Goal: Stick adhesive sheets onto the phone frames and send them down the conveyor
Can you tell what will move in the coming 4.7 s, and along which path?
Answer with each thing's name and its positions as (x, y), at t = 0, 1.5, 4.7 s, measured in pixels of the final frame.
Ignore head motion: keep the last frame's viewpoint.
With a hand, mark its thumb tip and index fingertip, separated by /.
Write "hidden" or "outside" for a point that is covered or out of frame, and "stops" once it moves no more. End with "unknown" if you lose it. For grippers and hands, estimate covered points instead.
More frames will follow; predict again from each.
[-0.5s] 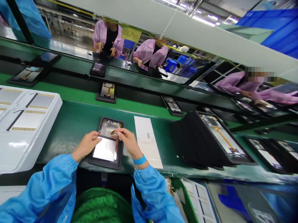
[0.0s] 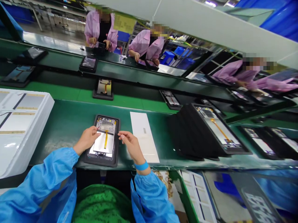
white adhesive-backed panel with black edge: (102, 142) (102, 145) (157, 98)
right hand: (122, 135)/(119, 132) (111, 145)/(108, 141) (151, 134)/(147, 130)

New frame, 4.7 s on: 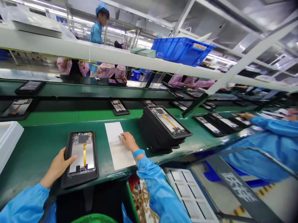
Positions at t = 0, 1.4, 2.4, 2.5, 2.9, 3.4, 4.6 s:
small translucent tape strip: (119, 137) (111, 135) (78, 144) (78, 144) (78, 146) hidden hidden
right hand: (124, 139)/(121, 136) (113, 134)/(112, 134) (83, 141)/(83, 143) (83, 141)/(82, 143) (83, 141)/(82, 142) (83, 137)/(84, 137) (78, 171)/(69, 168)

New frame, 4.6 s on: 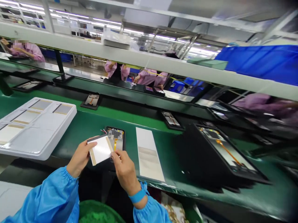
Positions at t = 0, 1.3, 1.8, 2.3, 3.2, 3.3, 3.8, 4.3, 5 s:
white adhesive-backed panel with black edge: (100, 150) (125, 167) (129, 176) (132, 186) (111, 176) (107, 171) (95, 154) (113, 150) (113, 149)
tan adhesive backing strips: (109, 145) (121, 168) hidden hidden hidden hidden hidden hidden hidden
left hand: (98, 142)/(98, 137) (123, 157)/(123, 160) unknown
right hand: (115, 159)/(109, 153) (121, 184)/(116, 180) unknown

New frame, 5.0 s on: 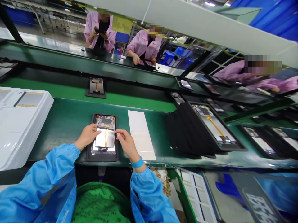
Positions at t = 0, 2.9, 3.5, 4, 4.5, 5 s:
black phone frame with orange ribbon cable: (96, 87) hidden (101, 141) stops
white adhesive-backed panel with black edge: (104, 139) (144, 94) stops
small translucent tape strip: hidden hidden hidden (143, 135) (144, 135) (132, 137)
right hand: (119, 134)/(116, 131) (129, 139)/(127, 134) (122, 159)/(120, 150) (151, 136)/(148, 134) (151, 137)/(149, 136) (135, 134)/(133, 134)

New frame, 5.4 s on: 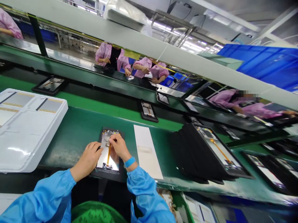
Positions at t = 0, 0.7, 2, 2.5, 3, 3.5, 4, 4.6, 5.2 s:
white adhesive-backed panel with black edge: hidden hidden hidden (58, 103) (106, 159) (117, 176) (123, 175) (135, 193) (145, 186)
tan adhesive backing strips: hidden hidden hidden (65, 98) (116, 156) (129, 170) (118, 179) (172, 188) hidden
left hand: (99, 153)/(104, 150) (106, 149)/(109, 143) unknown
right hand: (110, 140)/(110, 142) (109, 139)/(109, 140) (118, 155)/(116, 152) (123, 160)/(120, 158) (123, 171)/(117, 166) (141, 169)/(139, 169) (120, 198)/(114, 192) (172, 200)/(170, 197) (141, 198)/(143, 178)

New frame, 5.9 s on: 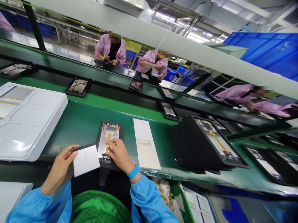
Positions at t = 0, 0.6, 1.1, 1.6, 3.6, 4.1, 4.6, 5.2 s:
black phone frame with orange ribbon cable: (109, 143) (109, 143) (109, 143) (109, 143) (123, 105) (128, 99) stops
black phone frame with orange ribbon cable: (78, 86) (78, 86) (78, 86) (78, 86) (78, 86) (104, 91) (111, 94) (117, 146)
white adhesive-backed panel with black edge: (86, 160) (107, 149) (108, 147) (108, 147) (122, 105) (127, 100) stops
left hand: (79, 152)/(79, 146) (106, 139)/(105, 135) (108, 138)/(107, 135) (107, 138)/(106, 135) (123, 100)/(118, 96) (102, 91)/(95, 91) (108, 95)/(102, 96) (107, 135)/(103, 127)
right hand: (108, 152)/(107, 143) (121, 132)/(120, 128) (127, 140)/(124, 137) (122, 143)/(119, 141) (131, 143)/(131, 139) unknown

